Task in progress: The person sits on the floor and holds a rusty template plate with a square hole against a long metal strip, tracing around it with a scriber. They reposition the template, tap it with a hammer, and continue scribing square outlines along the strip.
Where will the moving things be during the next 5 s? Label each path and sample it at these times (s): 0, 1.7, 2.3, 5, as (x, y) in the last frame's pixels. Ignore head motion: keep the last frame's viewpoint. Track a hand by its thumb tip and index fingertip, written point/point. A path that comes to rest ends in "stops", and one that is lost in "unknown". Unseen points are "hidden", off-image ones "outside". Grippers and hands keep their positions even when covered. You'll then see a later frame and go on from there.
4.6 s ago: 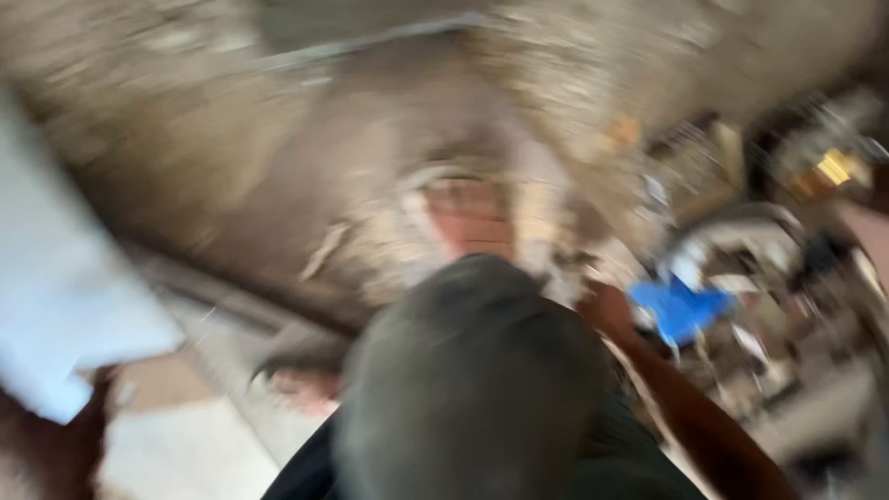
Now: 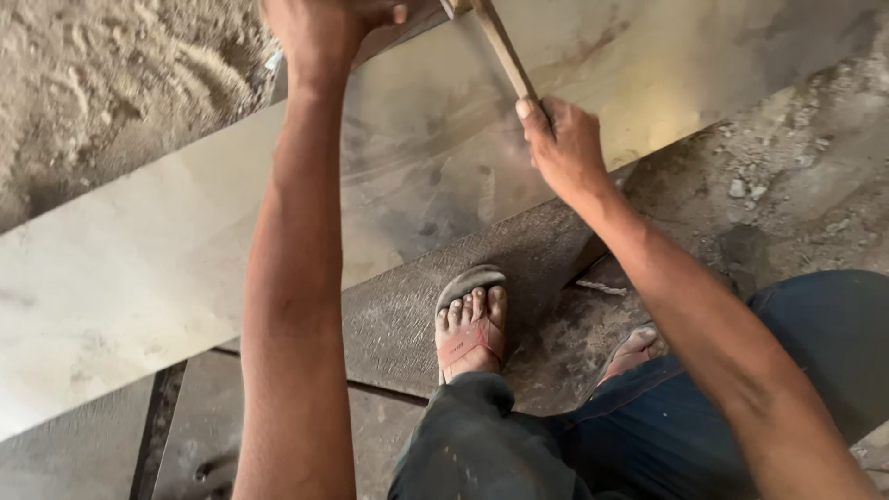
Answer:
wooden-handled hammer: (500, 49) (508, 13) outside (494, 14)
right hand: (519, 109)/(528, 138) (521, 76)/(535, 110) outside/(507, 25) (495, 55)/(510, 84)

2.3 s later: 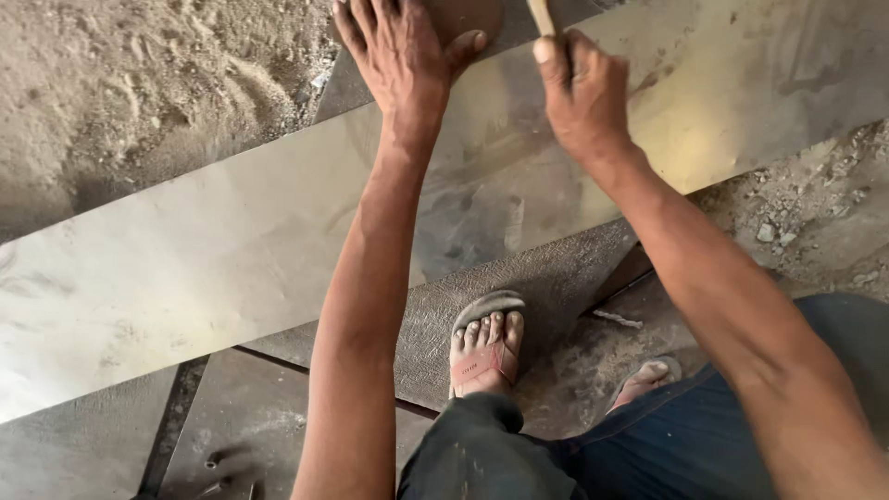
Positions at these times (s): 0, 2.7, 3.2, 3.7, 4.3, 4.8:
rusty template plate with square hole: (456, 14) hidden hidden (444, 7) (443, 4) (436, 10)
wooden-handled hammer: (542, 17) (551, 72) (539, 31) outside outside (518, 39)
right hand: (541, 40)/(557, 74) (544, 107)/(553, 132) (533, 67)/(545, 99) (519, 31)/(535, 65) outside/(533, 30) (539, 103)/(551, 126)

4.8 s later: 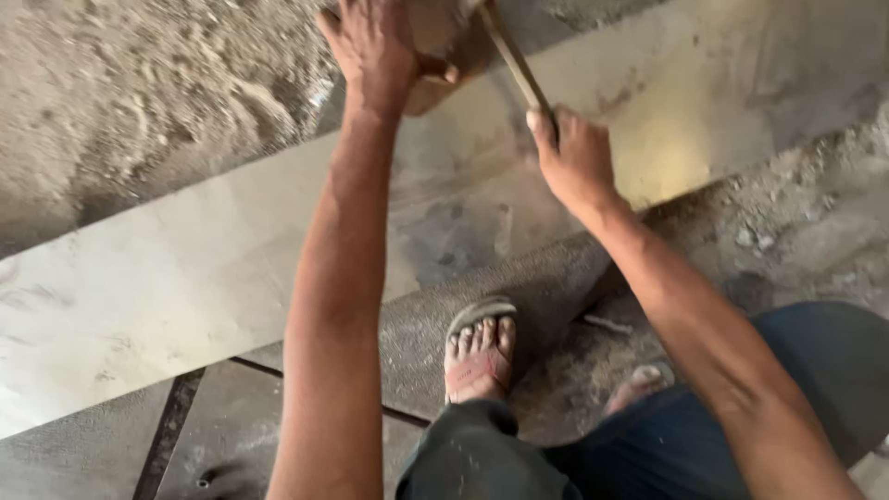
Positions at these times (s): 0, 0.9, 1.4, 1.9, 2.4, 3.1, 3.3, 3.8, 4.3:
rusty template plate with square hole: (435, 36) (421, 186) (451, 224) (473, 228) (474, 229) (483, 223) stops
wooden-handled hammer: (511, 58) (753, 299) stops
thin pointed metal scriber: hidden (604, 308) (598, 300) (687, 287) (609, 317) (584, 289) (662, 251) (638, 262) (592, 319)
left hand: (424, 57)/outside (401, 216)/(398, 221) (430, 291)/(426, 187) (468, 301)/(422, 205) (458, 301)/(413, 198) (474, 298)/(419, 194) (474, 297)/(419, 194) (473, 299)/(420, 196) (465, 300)/(422, 195)
right hand: (532, 116)/(544, 138) (621, 326)/(629, 308) (609, 292)/(614, 297) (660, 280)/(666, 284) (578, 289)/(573, 277) (564, 259)/(574, 250) (622, 262)/(619, 253) (635, 278)/(628, 265) (561, 281)/(568, 277)

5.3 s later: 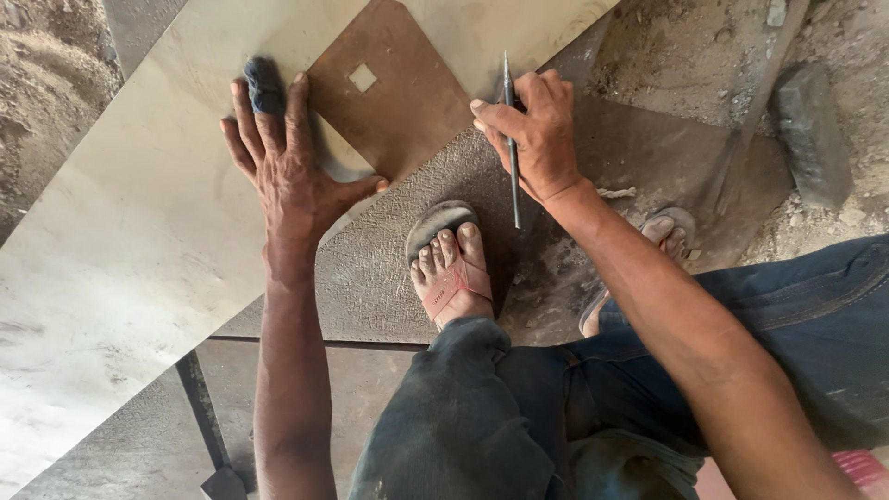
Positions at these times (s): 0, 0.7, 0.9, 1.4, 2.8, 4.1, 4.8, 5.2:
rusty template plate with square hole: (389, 86) (389, 86) (389, 86) (389, 85) (389, 87) (387, 86) (386, 118) (322, 128)
thin pointed metal scriber: (511, 142) (513, 140) (512, 139) (513, 139) (513, 139) (509, 137) (511, 147) (553, 139)
left hand: (397, 188)/(297, 79) (397, 185)/(296, 79) (396, 185)/(295, 80) (397, 183)/(295, 78) (387, 179)/(295, 74) (382, 170)/(294, 73) (318, 113)/(300, 96) (272, 100)/(243, 70)
right hand: (477, 124)/(473, 109) (473, 124)/(478, 115) (475, 124)/(479, 116) (478, 125)/(478, 116) (476, 123)/(476, 113) (474, 121)/(476, 114) (481, 127)/(481, 116) (505, 103)/(507, 90)

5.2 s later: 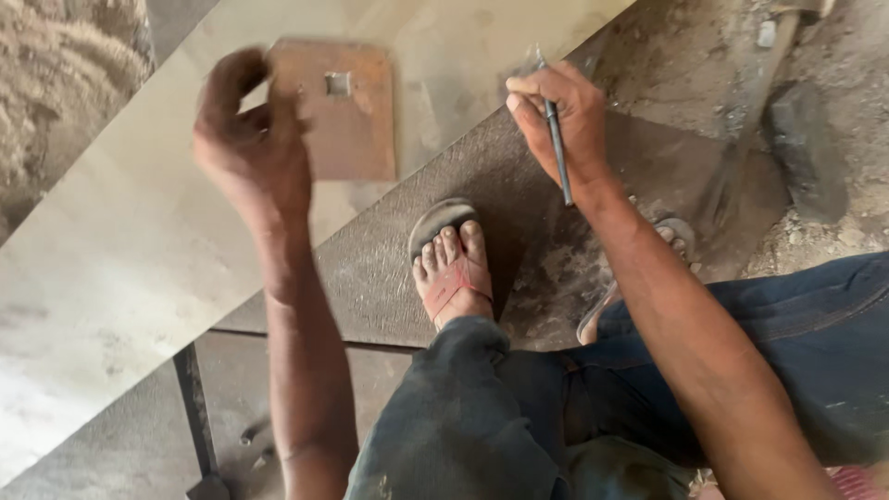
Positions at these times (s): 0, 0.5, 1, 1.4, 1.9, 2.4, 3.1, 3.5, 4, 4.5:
rusty template plate with square hole: (335, 110) (357, 102) (385, 108) (385, 76) (358, 122) (389, 110) (394, 91) (398, 66) (356, 136) (329, 346)
wooden-handled hammer: (768, 79) (768, 79) (768, 79) (768, 79) (768, 79) (768, 79) (768, 79) (768, 79) (789, 51) hidden
thin pointed metal scriber: (554, 131) (527, 139) (518, 143) (563, 119) (538, 116) (510, 146) (510, 139) (535, 173) (508, 161) (508, 161)
left hand: (290, 78)/(265, 51) (351, 124)/(290, 120) (351, 137)/(337, 110) (324, 128)/(316, 113) (360, 157)/(342, 131) (376, 179)/(307, 73) (389, 165)/(312, 50) (441, 142)/(331, 27) (331, 145)/(281, 125) (288, 360)/(302, 349)
right hand: (509, 101)/(511, 88) (488, 112)/(495, 97) (486, 121)/(484, 106) (518, 80)/(517, 70) (495, 82)/(497, 68) (473, 141)/(474, 115) (483, 123)/(478, 109) (538, 165)/(510, 127) (725, 59)/(809, 38) unknown

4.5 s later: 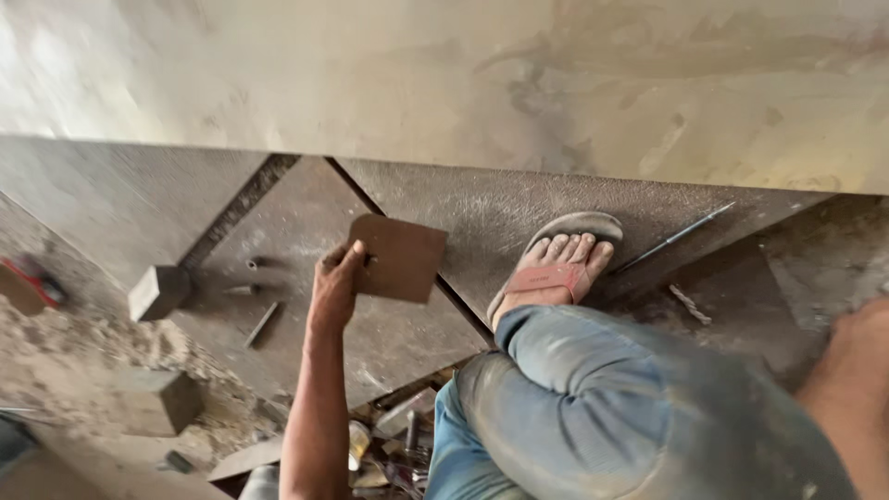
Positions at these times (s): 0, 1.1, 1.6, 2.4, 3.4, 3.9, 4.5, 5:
rusty template plate with square hole: (397, 258) (378, 238) (377, 235) (377, 235) (375, 235) (380, 229) (385, 221) (382, 219)
wooden-handled hammer: hidden (377, 209) (369, 212) (395, 192) (404, 210) (425, 220) (370, 207) (441, 193)
left hand: (363, 244)/(371, 243) (351, 222)/(334, 231) (351, 220)/(336, 228) (346, 222)/(333, 228) (344, 222)/(330, 230) (356, 218)/(327, 219) (422, 228)/(333, 203) (419, 255)/(367, 222)

